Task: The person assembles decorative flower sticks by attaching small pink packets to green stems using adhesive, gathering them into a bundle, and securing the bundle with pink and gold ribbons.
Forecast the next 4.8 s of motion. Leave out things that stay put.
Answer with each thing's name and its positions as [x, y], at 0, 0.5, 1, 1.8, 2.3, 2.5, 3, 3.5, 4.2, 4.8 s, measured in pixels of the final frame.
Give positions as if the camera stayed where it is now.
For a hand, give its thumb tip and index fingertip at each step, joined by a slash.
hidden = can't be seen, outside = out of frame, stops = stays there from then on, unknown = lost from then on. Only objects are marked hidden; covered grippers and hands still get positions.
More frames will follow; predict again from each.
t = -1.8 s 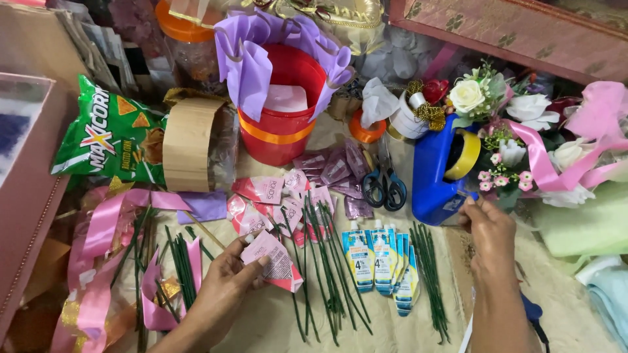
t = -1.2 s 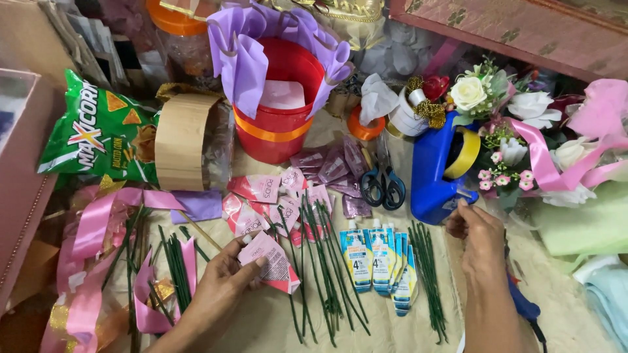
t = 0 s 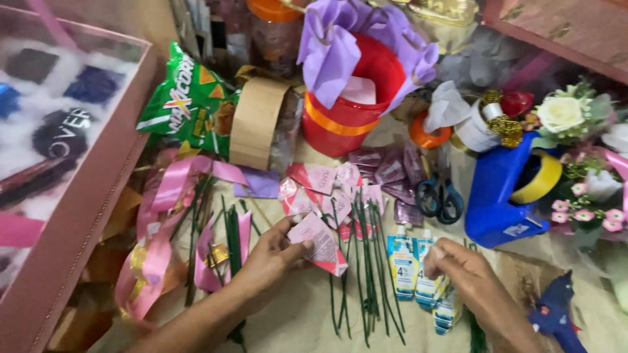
pink sachet with white cap: [318, 243] [314, 241] [314, 242] [312, 240] [307, 234] [308, 232] [306, 231] [315, 241] [384, 302] [413, 291]
left hand: [312, 241]/[314, 220] [312, 245]/[315, 221] [310, 243]/[315, 218] [304, 228]/[314, 221] [315, 243]/[313, 227] [314, 242]/[312, 224] [312, 237]/[310, 226] [316, 238]/[316, 227] [386, 297]/[380, 294] [404, 275]/[403, 278]
right hand: [435, 250]/[429, 274] [330, 251]/[351, 269] [325, 247]/[339, 265] [323, 245]/[338, 261] [322, 246]/[332, 263] [322, 246]/[331, 260] [320, 248]/[327, 253] [331, 256]/[352, 268] [407, 321]/[409, 348] [558, 337]/[548, 312]

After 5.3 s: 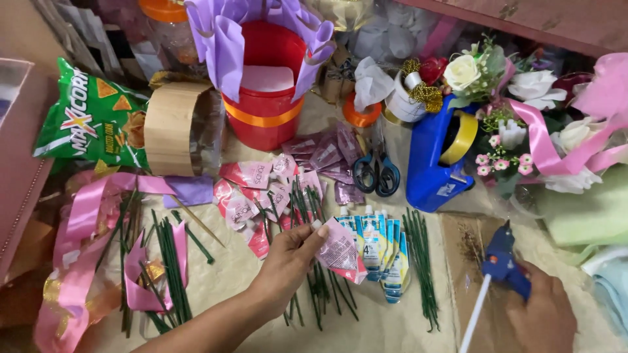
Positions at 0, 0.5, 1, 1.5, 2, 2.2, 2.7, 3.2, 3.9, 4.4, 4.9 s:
pink sachet with white cap: [341, 250] [350, 262] [344, 281] [341, 280] [337, 275] [336, 271] [335, 272] [329, 254] [250, 218] [220, 235] [226, 248]
blue hot glue gun: [502, 260] [469, 306] [421, 289] [402, 280] [406, 289] [414, 301] [407, 283] [429, 306] [486, 273] [455, 276] [455, 276]
green floral stem: [278, 224] [278, 224] [278, 224] [278, 224] [278, 224] [278, 224] [278, 224] [278, 224] [278, 224] [278, 224] [279, 243]
left hand: [325, 228]/[317, 252] [332, 241]/[337, 232] [331, 248]/[343, 245] [329, 248]/[343, 242] [325, 243]/[339, 238] [325, 239]/[337, 234] [324, 240]/[336, 234] [315, 225]/[326, 222] [226, 199]/[240, 187] [202, 213]/[216, 208] [215, 224]/[226, 215]
right hand: [518, 294]/[525, 260] [467, 327]/[464, 303] [436, 315]/[431, 286] [417, 306]/[420, 291] [425, 316]/[435, 303] [430, 329]/[437, 313] [421, 312]/[431, 301] [444, 330]/[446, 316] [506, 312]/[514, 270] [332, 275]/[323, 258] [267, 244]/[278, 243]

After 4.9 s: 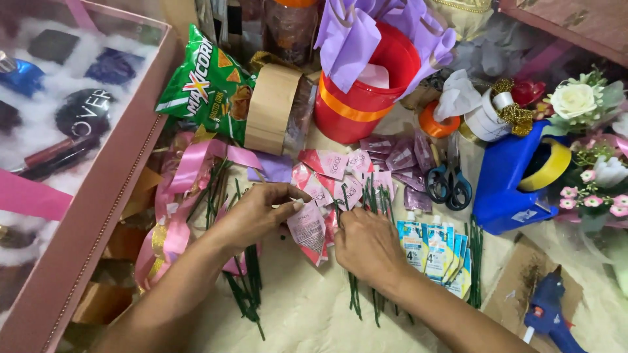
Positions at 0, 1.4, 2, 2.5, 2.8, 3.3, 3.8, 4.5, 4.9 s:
pink sachet with white cap: [308, 230] [310, 251] stops
green floral stem: [342, 235] [335, 224] [348, 225] [354, 234] [356, 233] [360, 233] [363, 222] [336, 239] [327, 273]
left hand: [301, 205]/[308, 199] [332, 214]/[324, 227] [331, 211]/[327, 216] [334, 220]/[339, 213] [336, 220]/[330, 233] [326, 215]/[320, 220] [324, 209]/[324, 212] [339, 222]/[324, 241] [343, 248]/[357, 252]
right hand: [338, 234]/[346, 235] [342, 234]/[344, 246] [355, 235]/[359, 245] [361, 244]/[367, 254] [364, 245]/[372, 253] [359, 244]/[374, 248] [372, 231]/[376, 241] [344, 238]/[341, 234] [338, 220]/[323, 221]

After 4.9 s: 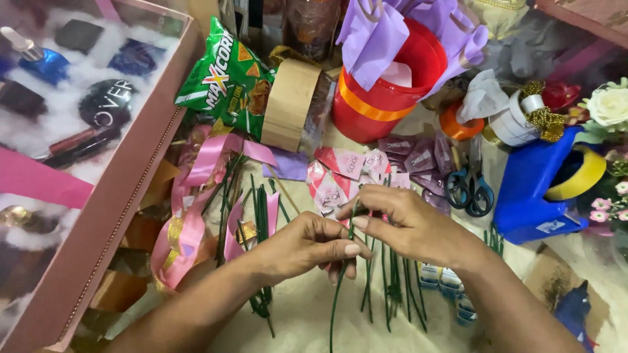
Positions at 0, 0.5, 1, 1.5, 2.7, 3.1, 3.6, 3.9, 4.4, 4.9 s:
green floral stem: [341, 275] [343, 261] [354, 225] [355, 237] [358, 243] [365, 239] [362, 250] [364, 247] [365, 252] [351, 266]
left hand: [357, 250]/[371, 254] [358, 255]/[363, 254] [353, 222]/[372, 230] [362, 242]/[364, 246] [361, 250]/[353, 250] [367, 237]/[375, 247] [365, 251]/[366, 249] [360, 253]/[357, 248] [376, 253]/[373, 255] [385, 270]/[383, 270]
right hand: [353, 221]/[337, 221] [378, 204]/[380, 215] [392, 207]/[386, 211] [393, 223]/[387, 225] [393, 242]/[386, 242] [388, 238]/[391, 246] [392, 246]/[389, 255] [390, 247]/[401, 259] [390, 254]/[398, 268] [400, 274]/[399, 281]

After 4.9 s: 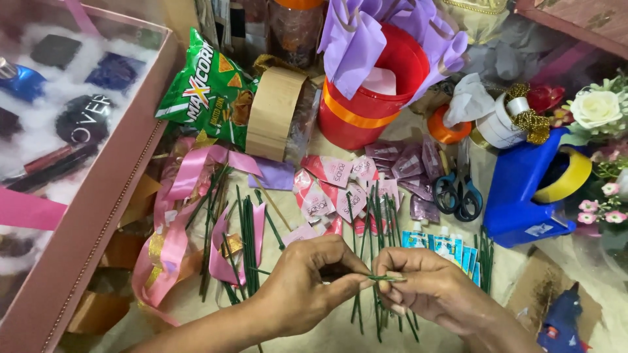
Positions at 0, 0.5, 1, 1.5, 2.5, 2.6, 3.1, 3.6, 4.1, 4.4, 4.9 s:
green floral stem: [336, 276] [304, 258] [308, 270] [309, 279] [324, 241] [329, 230] [341, 192] [327, 192] [321, 193] [317, 198] [322, 205]
left hand: [368, 279]/[366, 279] [369, 271]/[370, 261] [368, 270]/[366, 272] [362, 285]/[366, 293] [403, 286]/[390, 290] [414, 276]/[405, 273] [372, 235]/[383, 233] [357, 240]/[365, 237] [329, 208]/[355, 205] [326, 206]/[344, 218] [323, 201]/[336, 210]
right hand: [385, 281]/[384, 288] [387, 273]/[389, 282] [381, 277]/[387, 286] [392, 287]/[404, 296] [405, 283]/[423, 306] [413, 271]/[420, 295] [380, 263]/[381, 267] [364, 261]/[363, 268] [358, 255]/[357, 266] [355, 256]/[357, 265] [353, 256]/[354, 270]

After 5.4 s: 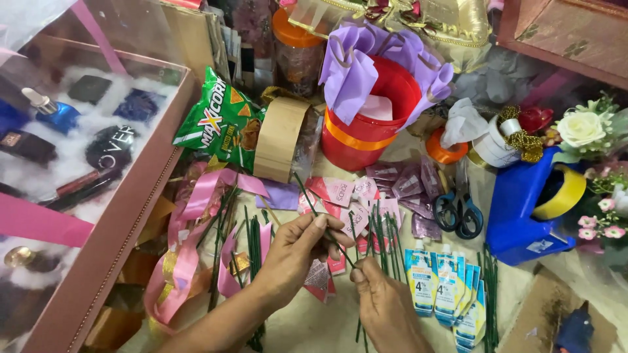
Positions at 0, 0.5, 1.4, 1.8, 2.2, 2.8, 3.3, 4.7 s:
pink sachet with white cap: [318, 277] [318, 277] [318, 277] [318, 277] [318, 277] [318, 277] [316, 272] [310, 261]
green floral stem: [332, 238] [329, 241] [325, 248] [327, 256] [371, 259] [384, 277] [379, 301] [384, 300]
left hand: [324, 218]/[343, 227] [304, 204]/[322, 216] [281, 188]/[312, 209] [289, 193]/[321, 215] [318, 236]/[318, 234] [299, 254]/[292, 251] [303, 260]/[292, 252] [311, 258]/[306, 250]
right hand: [358, 273]/[359, 285] [356, 274]/[357, 284] [351, 281]/[358, 296] [355, 287]/[349, 296] [387, 306]/[371, 288] [406, 319]/[388, 301] [420, 339]/[391, 296] [413, 339]/[397, 304]

